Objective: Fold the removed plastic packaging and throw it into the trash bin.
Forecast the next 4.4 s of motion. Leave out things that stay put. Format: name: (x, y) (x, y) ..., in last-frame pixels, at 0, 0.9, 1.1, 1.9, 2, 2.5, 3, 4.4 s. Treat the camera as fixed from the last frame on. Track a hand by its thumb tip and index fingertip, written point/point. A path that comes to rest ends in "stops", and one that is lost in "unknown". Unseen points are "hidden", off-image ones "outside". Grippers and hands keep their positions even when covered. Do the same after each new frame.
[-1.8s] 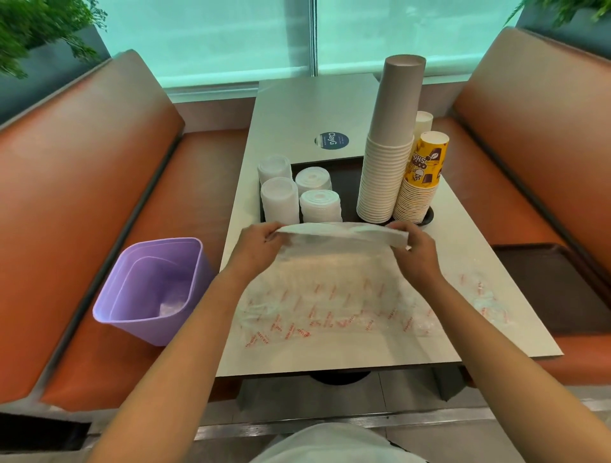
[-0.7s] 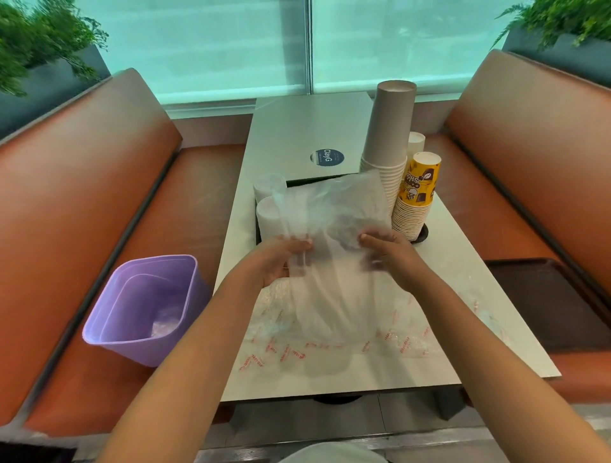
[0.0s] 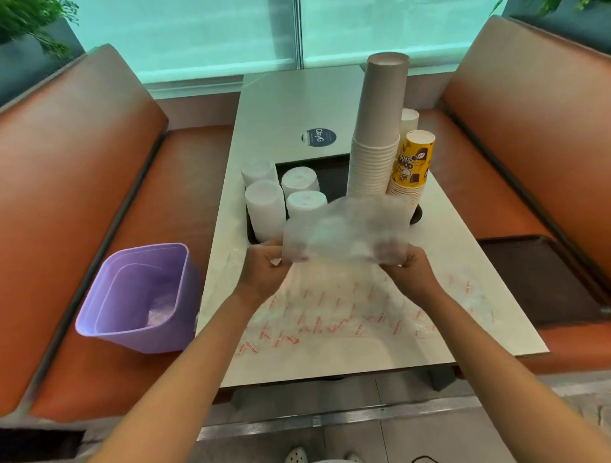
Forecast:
translucent white plastic bag: (347, 231) (334, 269) (335, 273) (340, 273) (341, 273) (365, 280) (341, 303) (338, 275)
left hand: (298, 258)/(299, 244) (293, 283)/(295, 300) (297, 278)/(294, 298) (341, 295)/(344, 273) (350, 302)/(358, 280) (342, 279)/(351, 281) (309, 307)/(320, 300) (319, 281)/(319, 276)
right hand: (374, 261)/(371, 249) (376, 259)/(377, 280) (371, 255)/(382, 260) (374, 276)/(387, 256) (376, 283)/(388, 257) (403, 282)/(396, 249) (360, 318)/(355, 303) (354, 287)/(360, 254)

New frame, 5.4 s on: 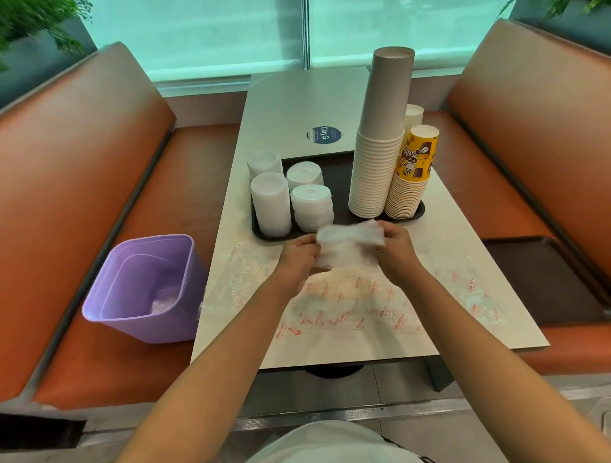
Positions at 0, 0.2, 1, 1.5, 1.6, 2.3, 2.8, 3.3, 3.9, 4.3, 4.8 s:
translucent white plastic bag: (348, 244) (355, 248) (356, 249) (350, 239) (349, 240) (344, 248) (342, 231) (347, 237) (351, 242) (340, 251) (265, 263)
left hand: (321, 249)/(332, 237) (316, 229)/(333, 234) (338, 262)/(346, 231) (339, 252)/(343, 239) (332, 256)/(338, 241) (328, 254)/(321, 228) (337, 227)/(331, 229) (339, 246)/(344, 226) (346, 243)/(337, 231) (335, 244)/(338, 242) (256, 264)/(263, 255)
right hand: (358, 240)/(354, 231) (370, 240)/(363, 236) (367, 243)/(362, 232) (356, 245)/(351, 235) (357, 248)/(351, 234) (375, 223)/(365, 220) (351, 250)/(352, 225) (355, 242)/(351, 221) (357, 234)/(351, 223) (345, 248)/(344, 239) (272, 250)/(270, 249)

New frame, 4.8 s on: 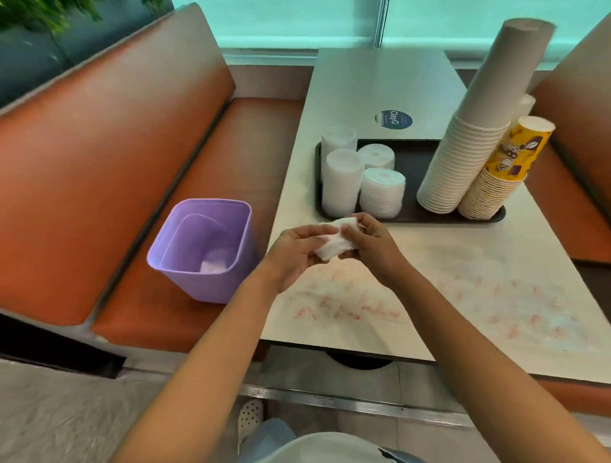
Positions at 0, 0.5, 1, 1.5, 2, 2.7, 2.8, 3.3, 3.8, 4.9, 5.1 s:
translucent white plastic bag: (336, 239) (200, 231) (202, 232) (215, 261) stops
long clear plastic sleeve: (391, 286) (391, 286) (391, 286) (391, 286) (391, 286) (391, 286) (391, 286) (401, 279) (411, 274) (406, 283) (401, 283)
left hand: (326, 239)/(339, 230) (193, 250)/(203, 231) (195, 237)/(203, 236) (222, 266)/(219, 267) (216, 236)/(213, 241) (312, 241)/(288, 218) (303, 247)/(288, 229) (291, 227)/(286, 237) (332, 211)/(326, 194) (295, 237)/(303, 243) (333, 240)/(335, 225)
right hand: (342, 228)/(342, 226) (208, 231)/(210, 227) (221, 239)/(243, 227) (240, 250)/(237, 238) (228, 228)/(245, 213) (377, 245)/(377, 236) (386, 261)/(392, 249) (420, 277)/(428, 255) (387, 291)/(392, 238) (407, 283)/(420, 263) (408, 284)/(424, 264)

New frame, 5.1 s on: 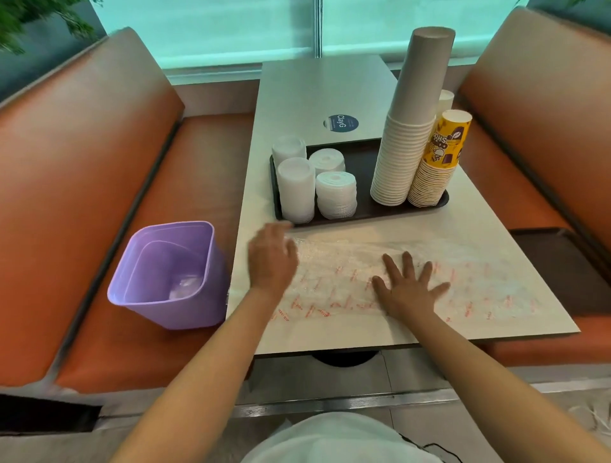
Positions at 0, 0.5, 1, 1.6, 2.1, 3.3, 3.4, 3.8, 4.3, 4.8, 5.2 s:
long clear plastic sleeve: (368, 275) (368, 275) (391, 277) (389, 240) (358, 260) (372, 287) (370, 288) (365, 282) (329, 259) (320, 256) (312, 290)
left hand: (299, 247)/(299, 233) (302, 272)/(289, 248) (335, 260)/(327, 234) (416, 251)/(419, 236) (349, 279)/(362, 243) (377, 226)/(361, 236) (363, 221)/(357, 237) (341, 212)/(327, 214) (295, 252)/(299, 244) (284, 244)/(312, 256) (289, 300)/(289, 284)
right hand: (376, 278)/(388, 256) (452, 270)/(481, 265) (494, 271)/(500, 271) (417, 217)/(413, 202) (386, 243)/(377, 241) (370, 240)/(364, 231) (369, 241)/(363, 233) (376, 228)/(374, 225) (379, 266)/(362, 259) (352, 262)/(362, 272) (337, 288)/(335, 298)

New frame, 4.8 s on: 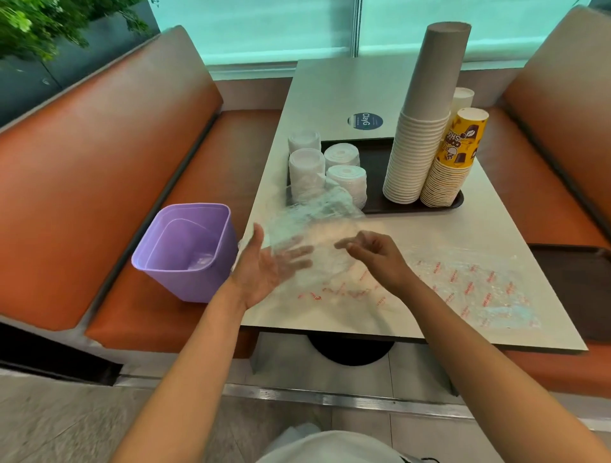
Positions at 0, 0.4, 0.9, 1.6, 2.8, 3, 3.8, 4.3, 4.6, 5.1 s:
long clear plastic sleeve: (313, 239) (306, 273) (310, 281) (292, 283) (338, 266) (341, 266) (340, 281) (314, 269) (323, 255) (313, 239)
left hand: (276, 221)/(307, 239) (284, 280)/(286, 266) (280, 259)/(260, 258) (282, 268)/(301, 262) (283, 240)/(294, 251) (285, 242)/(291, 254) (322, 271)/(317, 248) (356, 276)/(349, 237) (329, 252)/(340, 244) (321, 234)/(335, 229)
right hand: (344, 249)/(352, 258) (329, 273)/(326, 282) (328, 258)/(338, 239) (311, 257)/(310, 239) (390, 234)/(391, 238) (401, 235)/(399, 251) (388, 256)/(388, 266) (370, 228)/(369, 233) (362, 247)/(364, 229) (343, 224)/(351, 200)

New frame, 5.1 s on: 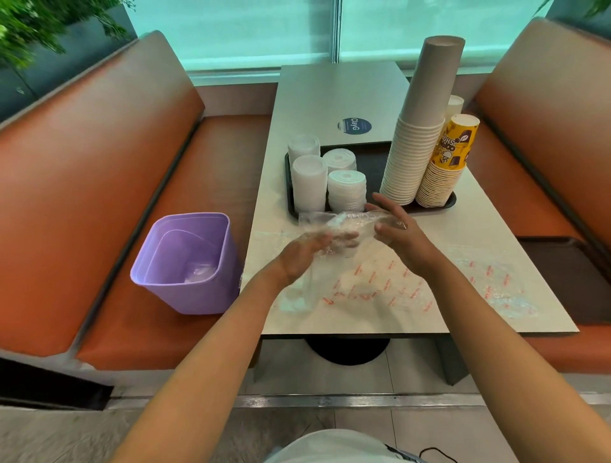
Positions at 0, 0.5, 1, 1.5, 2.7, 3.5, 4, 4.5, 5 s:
long clear plastic sleeve: (329, 243) (347, 217) (353, 197) (361, 186) (366, 220) (362, 211) (359, 185) (359, 264) (341, 308)
left hand: (338, 238)/(349, 233) (313, 170)/(319, 174) (332, 173)/(340, 169) (335, 170)/(347, 162) (331, 197)/(338, 193) (320, 195)/(328, 190) (338, 168)/(347, 161) (330, 278)/(343, 256) (307, 336)/(320, 326)
right hand: (360, 228)/(363, 204) (379, 178)/(383, 176) (385, 179)/(394, 159) (409, 177)/(408, 177) (409, 200)/(404, 169) (434, 163)/(428, 162) (375, 191)/(384, 170) (404, 286)/(382, 279) (358, 293)/(341, 278)

